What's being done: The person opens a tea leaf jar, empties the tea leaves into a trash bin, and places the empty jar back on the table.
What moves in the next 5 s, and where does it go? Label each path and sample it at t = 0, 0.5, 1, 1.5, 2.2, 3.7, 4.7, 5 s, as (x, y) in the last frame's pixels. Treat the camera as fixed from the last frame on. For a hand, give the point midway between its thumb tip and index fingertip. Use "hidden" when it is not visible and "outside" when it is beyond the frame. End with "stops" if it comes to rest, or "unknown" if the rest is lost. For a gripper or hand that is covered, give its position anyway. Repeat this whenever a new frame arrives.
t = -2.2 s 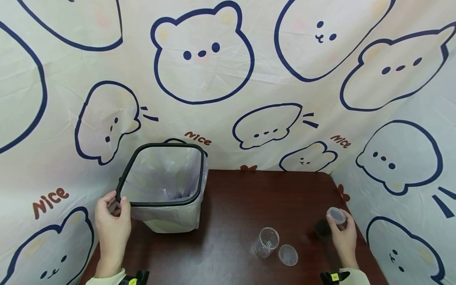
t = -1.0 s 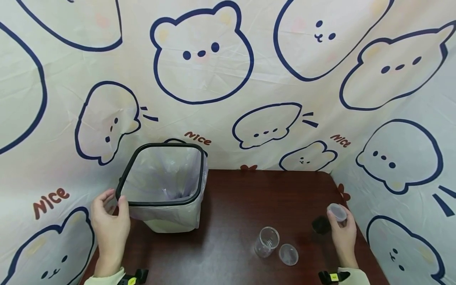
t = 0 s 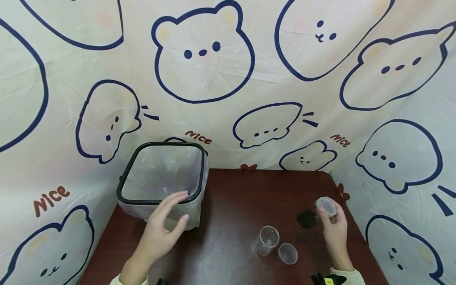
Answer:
clear jar with dark tea leaves: (313, 215) (299, 218) (291, 216) (277, 222) (258, 235) (250, 241) stops
round translucent plastic lid: (326, 207) (312, 208) (305, 207) (291, 212) (272, 225) (261, 232) stops
left hand: (183, 206) (213, 220) (223, 223) (232, 224) (240, 230) (251, 247) stops
right hand: (319, 204) (304, 205) (298, 204) (283, 209) (263, 221) (252, 227) stops

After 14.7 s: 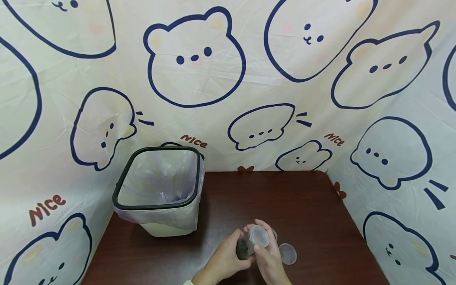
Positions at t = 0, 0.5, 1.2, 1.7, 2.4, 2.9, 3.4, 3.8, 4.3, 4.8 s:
round translucent plastic lid: (259, 236) (259, 237) (259, 236) (260, 237) (259, 236) (259, 235) (261, 234) (273, 228) (283, 226) (295, 226)
right hand: (251, 233) (251, 235) (250, 234) (252, 237) (251, 235) (251, 233) (254, 232) (265, 226) (277, 222) (289, 225)

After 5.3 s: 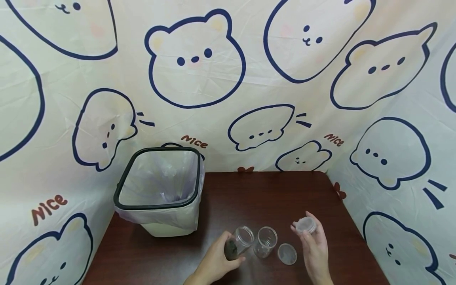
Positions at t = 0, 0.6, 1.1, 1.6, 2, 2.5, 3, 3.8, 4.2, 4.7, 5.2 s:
round translucent plastic lid: (306, 226) (309, 228) (308, 235) (308, 246) (307, 251) (305, 254) stops
left hand: (236, 250) (235, 250) (235, 250) (235, 251) (235, 251) (235, 251) (235, 251) (236, 252) (237, 252) (233, 241) (236, 242)
right hand: (300, 220) (302, 226) (302, 233) (302, 244) (301, 251) (299, 254) (298, 253) (298, 253) (302, 247) (306, 230) (287, 225)

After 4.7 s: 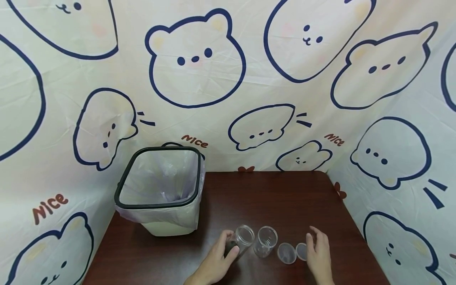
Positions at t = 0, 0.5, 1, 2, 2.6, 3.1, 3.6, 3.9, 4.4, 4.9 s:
clear jar with dark tea leaves: (239, 241) (244, 241) (247, 239) (253, 236) (253, 238) (253, 242) stops
left hand: (233, 241) (236, 241) (240, 239) (247, 237) (243, 233) (237, 231) (228, 225) (220, 224) (192, 214) (171, 208)
right hand: (306, 230) (287, 224) (269, 223) (258, 226) (252, 229) stops

